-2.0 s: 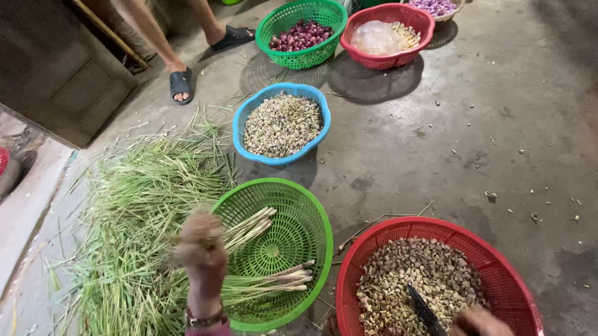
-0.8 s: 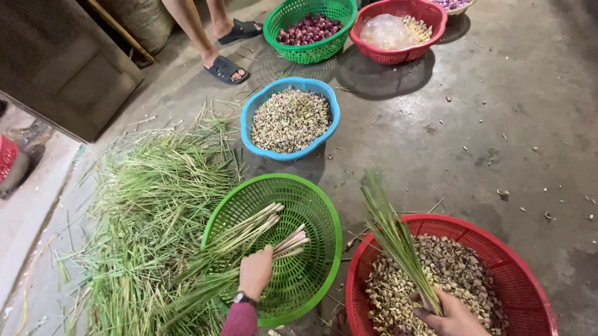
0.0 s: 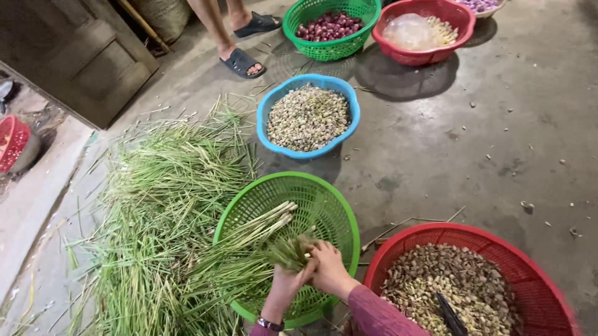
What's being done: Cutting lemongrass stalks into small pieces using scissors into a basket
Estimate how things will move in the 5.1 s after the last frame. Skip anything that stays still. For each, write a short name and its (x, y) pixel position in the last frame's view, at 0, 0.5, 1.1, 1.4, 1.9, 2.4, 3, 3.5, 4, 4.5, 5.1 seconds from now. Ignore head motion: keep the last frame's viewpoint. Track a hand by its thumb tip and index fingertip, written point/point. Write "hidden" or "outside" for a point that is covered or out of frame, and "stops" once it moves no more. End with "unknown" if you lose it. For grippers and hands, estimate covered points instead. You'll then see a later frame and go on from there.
black scissors: (451, 315) (451, 315) (451, 315) (451, 315) (451, 315) (451, 315) (451, 315) outside outside outside outside
thick bundle of lemongrass stalks: (294, 254) (321, 278) (389, 283) outside outside outside outside outside (381, 328) (379, 323) (382, 335)
left hand: (317, 261)/(314, 248) (336, 300)/(325, 259) (401, 281)/(405, 295) outside/(425, 315) outside outside outside outside outside/(389, 314) outside/(394, 316) outside/(394, 333)
right hand: (302, 281)/(302, 248) (310, 264)/(312, 256) outside outside/(511, 302) outside outside outside outside outside outside outside

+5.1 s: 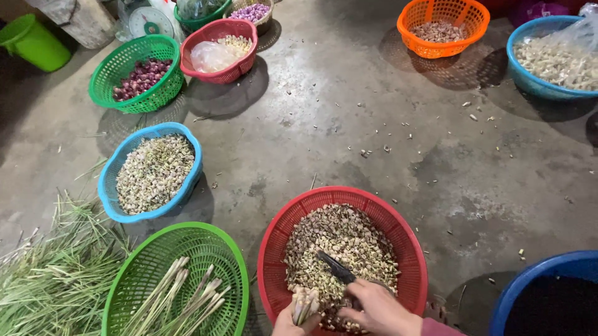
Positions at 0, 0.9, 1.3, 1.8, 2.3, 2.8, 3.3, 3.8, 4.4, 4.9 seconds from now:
black scissors: (346, 275) (353, 283) (353, 283) (353, 283) (350, 277) (357, 279) (351, 316) (344, 318) (342, 310) (347, 312)
thick bundle of lemongrass stalks: (304, 306) (318, 329) (317, 328) (315, 331) (299, 325) (299, 306) (299, 301) (313, 309) (316, 306) (302, 298)
left hand: (318, 320)/(313, 297) outside/(328, 329) outside/(331, 331) outside outside/(310, 324) (309, 316)/(304, 301) (305, 308)/(296, 287) (315, 315)/(304, 292) (315, 315)/(313, 296) (310, 309)/(311, 296)
right hand: (342, 315)/(349, 301) (344, 331)/(340, 329) outside/(340, 332) outside (362, 305)/(360, 299) (372, 294)/(376, 287) (355, 331)/(353, 328) (348, 331)/(351, 335) (344, 315)/(358, 333) (351, 328)/(365, 332)

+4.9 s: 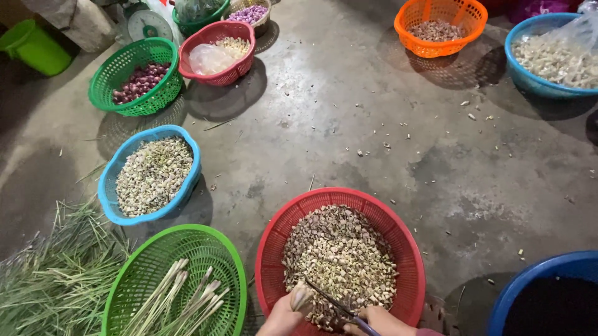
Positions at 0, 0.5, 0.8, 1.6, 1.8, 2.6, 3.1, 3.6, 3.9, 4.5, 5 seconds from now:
black scissors: (346, 313) (345, 315) (343, 317) (344, 315) (351, 311) (341, 305) (335, 301) (336, 296) (347, 305) (339, 288) (351, 275)
thick bundle of lemongrass stalks: (301, 299) (301, 306) (307, 310) (310, 308) (299, 297) (269, 304) (278, 312) (283, 312) (263, 309) (302, 306) (339, 304)
left hand: (309, 310)/(310, 297) (313, 321)/(315, 295) (319, 331)/(324, 295) (318, 326)/(317, 310) (307, 304)/(304, 308) (287, 283)/(285, 279) (301, 282)/(298, 284) (310, 288)/(302, 292) (304, 295)/(297, 294) unknown
right hand: (350, 329)/(364, 333) (348, 335)/(353, 322) outside/(355, 331) stops

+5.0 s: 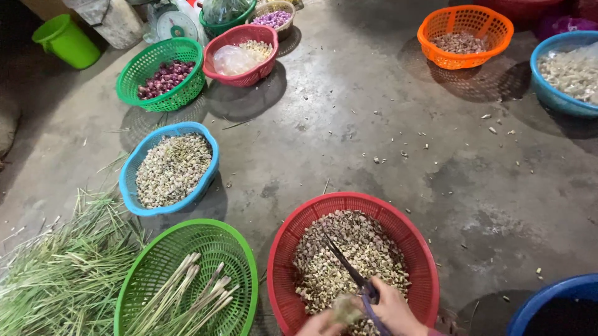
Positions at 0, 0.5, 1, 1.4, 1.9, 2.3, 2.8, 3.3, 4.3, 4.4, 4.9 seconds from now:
black scissors: (362, 282) (362, 310) (359, 313) (359, 315) (353, 314) (356, 320) (354, 317) (354, 316) (362, 304) (359, 309) (351, 313)
thick bundle of lemongrass stalks: (347, 310) (308, 292) (310, 293) (322, 304) (315, 303) (324, 311) (331, 313) (319, 309) (302, 292) (303, 290) (316, 297)
left hand: (340, 323)/(344, 313) (308, 305)/(313, 290) (311, 306)/(316, 291) (326, 319)/(332, 308) (313, 304)/(325, 311) (321, 315)/(329, 325) (327, 317)/(335, 329) (315, 305)/(315, 322) (302, 297)/(309, 300) (306, 296)/(314, 292) (321, 305)/(327, 295)
right hand: (355, 301)/(366, 297) (364, 328)/(373, 326) (362, 330)/(372, 328) (362, 331)/(363, 310) outside/(358, 323) outside/(359, 325) (355, 335)/(354, 323) (370, 335)/(362, 329) (362, 321)/(370, 320) (359, 327)/(359, 321) (350, 330)/(352, 320)

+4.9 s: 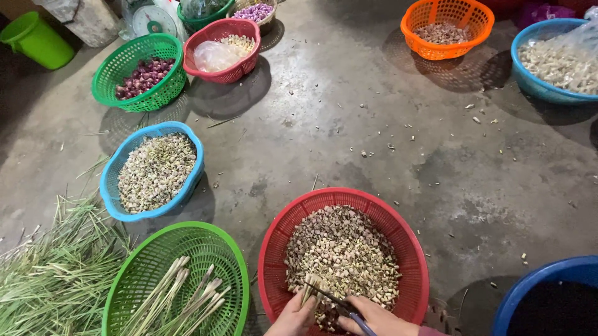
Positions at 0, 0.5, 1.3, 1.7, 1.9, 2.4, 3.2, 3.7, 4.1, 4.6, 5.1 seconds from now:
black scissors: (344, 306) (346, 309) (346, 309) (350, 319) (346, 317) (346, 318) (350, 311) (343, 314) (344, 317) stops
thick bundle of lemongrass stalks: (309, 292) (312, 297) (314, 302) (326, 320) (321, 315) (333, 324) (301, 300) (312, 305) (312, 308) (323, 319) (315, 314)
left hand: (314, 300)/(320, 289) (312, 301)/(317, 306) (310, 304)/(317, 315) (323, 325)/(335, 327) (318, 316)/(325, 329) (328, 333)/(340, 332) (297, 293)/(309, 301) (314, 309)/(320, 308) (311, 309)/(315, 313) (322, 321)/(327, 326) (313, 316)/(317, 325)
right hand: (343, 323)/(345, 312) (364, 330)/(354, 323) (365, 330)/(351, 321) outside/(353, 324) (362, 335)/(352, 327) outside/(353, 327) (348, 332)/(347, 319) (340, 335)/(346, 323) outside/(351, 330) outside/(350, 327) outside/(352, 331)

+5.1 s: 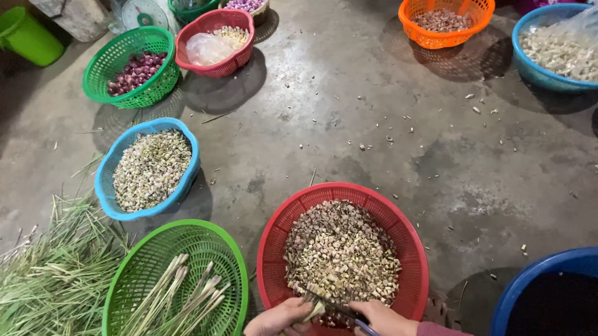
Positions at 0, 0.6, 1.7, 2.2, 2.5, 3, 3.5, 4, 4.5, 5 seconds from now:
black scissors: (344, 311) (353, 307) (348, 282) (336, 284) (346, 286) (358, 301) (357, 303) (354, 302) stops
thick bundle of lemongrass stalks: (314, 306) (305, 298) hidden hidden hidden (308, 276) (324, 291) (321, 294) (322, 296) (328, 305)
left hand: (312, 308)/(316, 317) (309, 301)/(304, 309) unknown
right hand: (361, 330)/(350, 322) (360, 321)/(355, 314) (346, 298)/(350, 286) (347, 305)/(344, 291) (344, 301)/(346, 292) (353, 314)/(353, 301) (351, 316)/(355, 313) (359, 321)/(357, 312) (356, 320)/(355, 314) (352, 320)/(352, 313)

